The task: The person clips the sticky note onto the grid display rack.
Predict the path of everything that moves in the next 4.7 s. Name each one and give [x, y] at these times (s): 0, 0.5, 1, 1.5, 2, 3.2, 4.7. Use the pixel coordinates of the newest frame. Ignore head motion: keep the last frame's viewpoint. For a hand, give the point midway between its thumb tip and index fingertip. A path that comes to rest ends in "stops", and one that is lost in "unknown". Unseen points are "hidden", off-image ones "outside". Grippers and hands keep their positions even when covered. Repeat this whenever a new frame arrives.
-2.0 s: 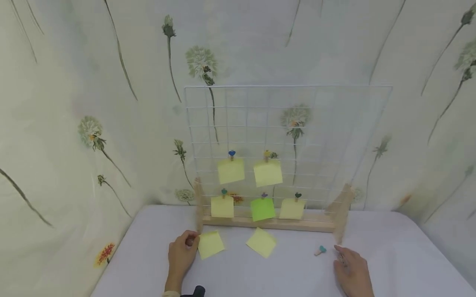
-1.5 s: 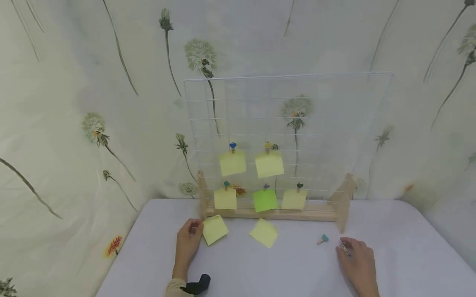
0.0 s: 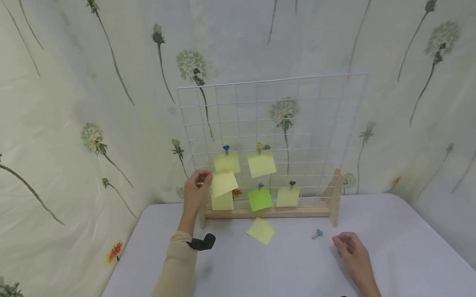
yellow sticky note: [224, 183] [224, 165] [230, 153] [230, 144] [228, 135] [229, 127] [230, 124]
red heart wooden clip: [334, 240] [334, 239] [345, 238] [329, 222] [320, 214] [294, 187] [266, 146]
left hand: [221, 173] [221, 157] [225, 145] [226, 137] [223, 128] [226, 117] [225, 113]
right hand: [341, 232] [341, 230] [350, 226] [334, 218] [325, 209] [305, 184] [276, 143]

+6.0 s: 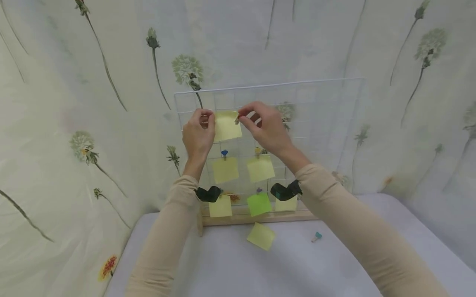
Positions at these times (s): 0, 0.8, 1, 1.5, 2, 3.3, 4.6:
red heart wooden clip: [238, 118] [229, 111] [228, 112] [227, 108] [228, 106] stops
left hand: [223, 116] [224, 116] [223, 116] [223, 115] [222, 114] [222, 114] [219, 145]
right hand: [249, 117] [241, 110] [239, 109] [237, 105] [237, 105] [234, 106] [276, 139]

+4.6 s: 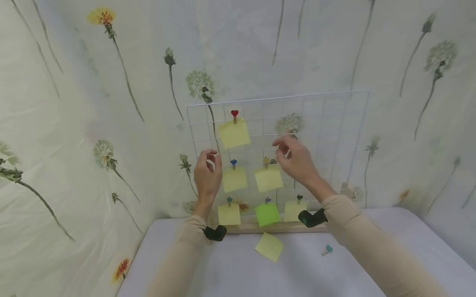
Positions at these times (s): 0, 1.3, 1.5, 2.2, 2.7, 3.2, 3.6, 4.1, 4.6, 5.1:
left hand: [228, 154] [263, 215] [263, 220] [266, 233] [266, 235] [270, 235] stops
right hand: [284, 148] [326, 218] [334, 223] [339, 231] [330, 235] [332, 235] [337, 236] [333, 237] [332, 240] [332, 241]

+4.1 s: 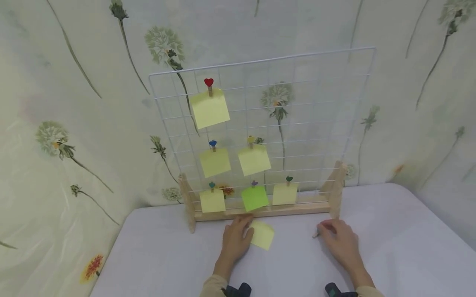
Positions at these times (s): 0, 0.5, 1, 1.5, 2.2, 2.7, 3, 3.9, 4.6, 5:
yellow sticky note: [262, 234] [262, 239] [264, 239] [261, 238] [277, 230] [286, 214] [291, 205] [293, 167] [285, 133] [285, 129]
left hand: [261, 220] [261, 222] [261, 223] [260, 219] [273, 215] [280, 199] [284, 192] [283, 155] [276, 123] [278, 118]

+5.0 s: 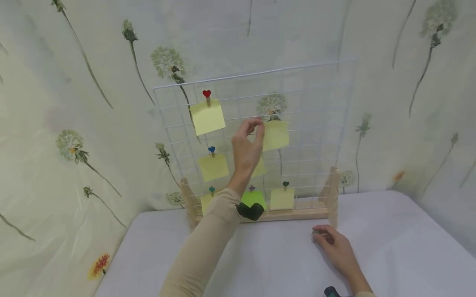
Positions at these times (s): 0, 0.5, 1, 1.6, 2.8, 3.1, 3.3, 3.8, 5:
teal heart wooden clip: [315, 233] [321, 231] [318, 170] [293, 121] [273, 112] [272, 113] stops
right hand: [320, 227] [328, 222] [326, 167] [302, 120] [279, 110] [279, 111] [278, 111] [284, 105] [308, 184]

